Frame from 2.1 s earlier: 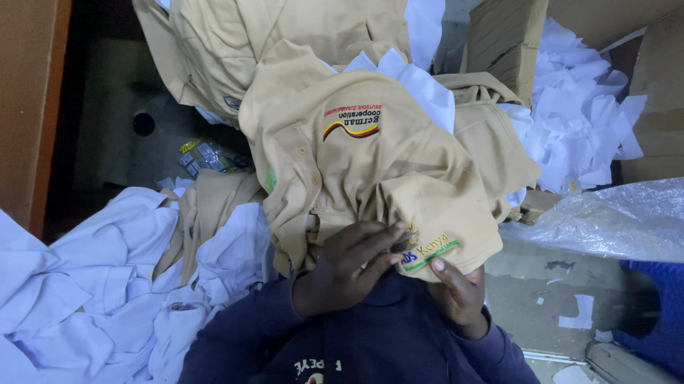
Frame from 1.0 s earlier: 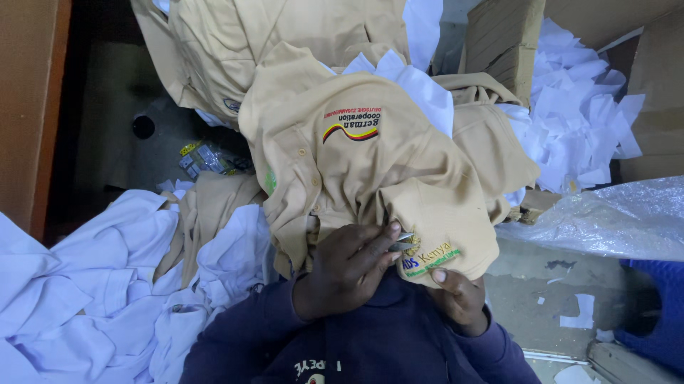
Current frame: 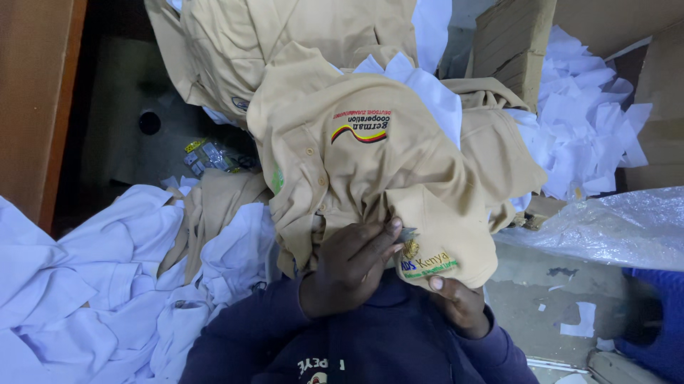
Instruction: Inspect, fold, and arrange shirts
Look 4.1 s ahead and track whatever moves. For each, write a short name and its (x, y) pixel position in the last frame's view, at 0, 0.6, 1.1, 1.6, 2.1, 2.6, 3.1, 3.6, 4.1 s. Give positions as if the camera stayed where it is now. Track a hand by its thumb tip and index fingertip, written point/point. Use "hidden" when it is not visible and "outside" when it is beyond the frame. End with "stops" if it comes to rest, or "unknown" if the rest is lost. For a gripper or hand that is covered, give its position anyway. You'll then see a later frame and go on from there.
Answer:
left hand: (394, 242)/(398, 224) (403, 251)/(400, 223) (403, 249)/(402, 223) (396, 243)/(394, 221) (400, 246)/(402, 227) (413, 256)/(409, 231) (413, 252)/(412, 238) (412, 249)/(408, 233) (408, 250)/(407, 229)
right hand: (431, 283)/(430, 233) (458, 271)/(428, 222) (456, 272)/(430, 223) (444, 273)/(424, 228) (451, 267)/(435, 217) (445, 264)/(452, 215) (440, 268)/(447, 220) stops

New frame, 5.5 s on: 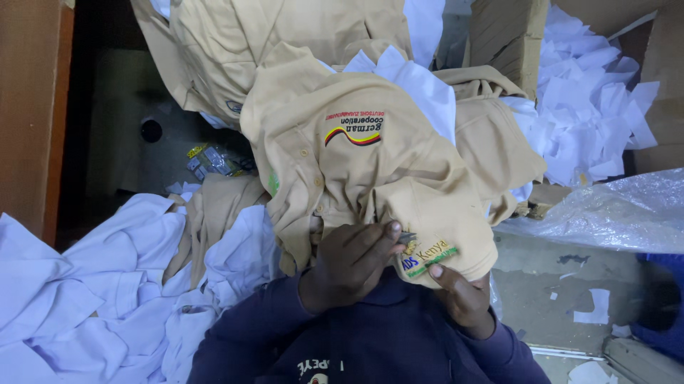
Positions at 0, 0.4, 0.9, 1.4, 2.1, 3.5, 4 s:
left hand: (402, 245)/(397, 228) (405, 252)/(401, 227) (412, 255)/(409, 233) (408, 255)/(405, 233) (405, 252)/(400, 233) (406, 259)/(409, 239) (407, 252)/(405, 237)
right hand: (433, 270)/(439, 218) (448, 257)/(455, 206) (447, 245)/(453, 208) (449, 247)/(456, 207) (442, 251)/(452, 210) stops

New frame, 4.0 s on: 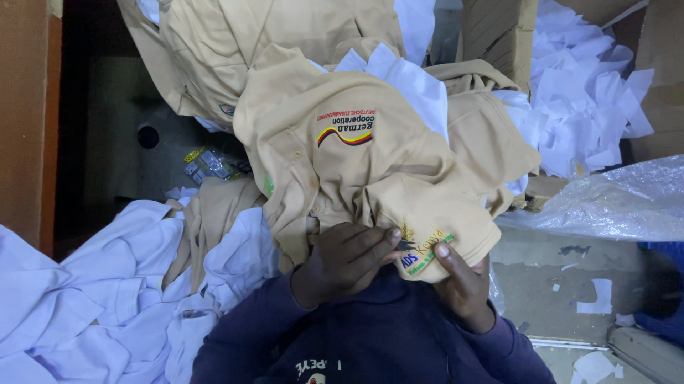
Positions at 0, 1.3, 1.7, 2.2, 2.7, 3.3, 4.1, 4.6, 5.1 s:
small metal thread snips: (402, 245) (400, 248) (404, 246) (398, 304) (348, 217) (397, 233) (404, 210) stops
left hand: (401, 251)/(398, 236) (398, 255)/(402, 237) (404, 253)/(402, 237) (410, 311)/(424, 302) (363, 213)/(375, 236) (386, 227)/(418, 206) (392, 220)/(405, 195) (391, 221)/(407, 200) (383, 214)/(406, 202)
right hand: (440, 245)/(443, 207) (451, 243)/(453, 201) (445, 243)/(449, 204) (457, 228)/(433, 204) (466, 211)/(442, 189) (444, 235)/(443, 225) (444, 213)/(448, 175) (441, 216)/(448, 174) (438, 221)/(445, 185)

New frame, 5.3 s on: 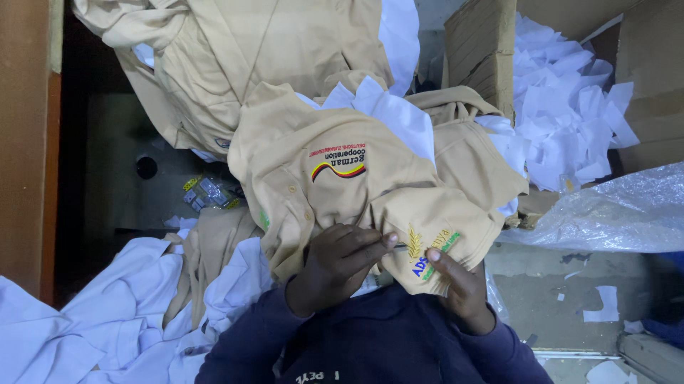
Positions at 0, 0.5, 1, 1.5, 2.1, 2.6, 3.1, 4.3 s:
small metal thread snips: (397, 246) (396, 248) (397, 247) (398, 248) (392, 243) (395, 248) (388, 277) (439, 257)
left hand: (379, 248)/(396, 237) (382, 258)/(396, 238) (386, 258)/(398, 236) (390, 256)/(399, 238) (387, 252)/(395, 235) (381, 251)/(393, 245) (408, 288)/(410, 254) (434, 269)/(445, 237)
right hand: (429, 253)/(431, 212) (429, 255)/(432, 215) (426, 258)/(429, 218) (425, 256)/(427, 225) (423, 259)/(431, 224) (420, 260)/(424, 230) (462, 242)/(446, 210) (464, 249)/(459, 223)

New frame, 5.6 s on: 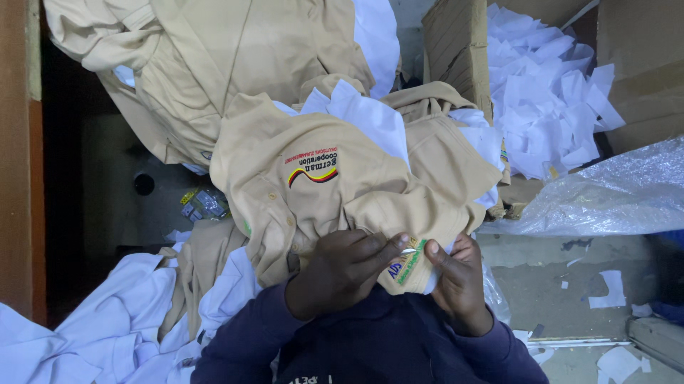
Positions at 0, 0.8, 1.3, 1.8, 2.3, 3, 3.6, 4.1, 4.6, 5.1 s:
small metal thread snips: (405, 251) (400, 253) (397, 255) (399, 253) (397, 252) (399, 266) (403, 265) stops
left hand: (387, 258)/(407, 238) (393, 265)/(401, 236) (392, 266)/(401, 237) (392, 264)/(402, 240) (389, 259)/(396, 236) (393, 278)/(401, 250) (402, 275)/(406, 248) (398, 272)/(405, 253) (395, 277)/(407, 252) (398, 276)/(411, 252)
right hand: (427, 246)/(418, 219) (425, 253)/(420, 236) (426, 246)/(422, 225) (421, 250)/(417, 223) (421, 252)/(420, 231) (429, 229)/(433, 207) (427, 227)/(435, 210) (425, 227)/(433, 215) stops

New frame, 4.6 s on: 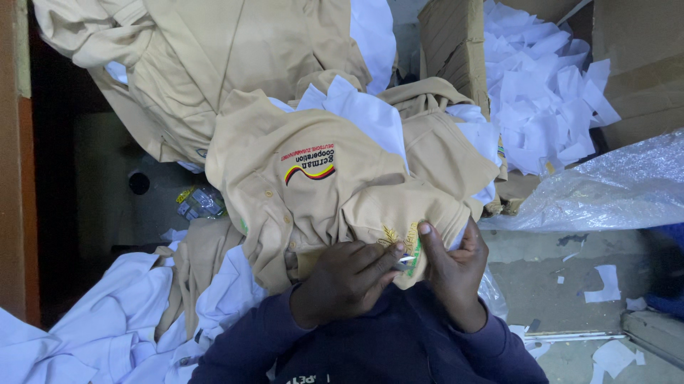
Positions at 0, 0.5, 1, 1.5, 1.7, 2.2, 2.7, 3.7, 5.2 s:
beige polo shirt with embroidered logos: (325, 199) (326, 198) (326, 198) (325, 200) (318, 196) (332, 201) (331, 206) (347, 253) (301, 224)
small metal thread snips: (402, 262) (404, 262) (403, 259) hidden hidden hidden hidden hidden (160, 47)
left hand: (393, 274)/(405, 248) (397, 272)/(409, 248) (387, 267)/(405, 246) (398, 380)/(432, 378) (302, 190)/(294, 149) (230, 163)/(242, 135) (261, 108)/(271, 92) (317, 178)/(321, 168) (191, 45)/(181, 47)
right hand: (425, 224)/(434, 211) (425, 224)/(434, 212) (426, 226)/(437, 214) (440, 223)/(440, 197) (446, 230)/(451, 196) (539, 195)/(537, 207) (436, 134)/(434, 116) (389, 179)/(400, 180) (355, 180)/(337, 169)

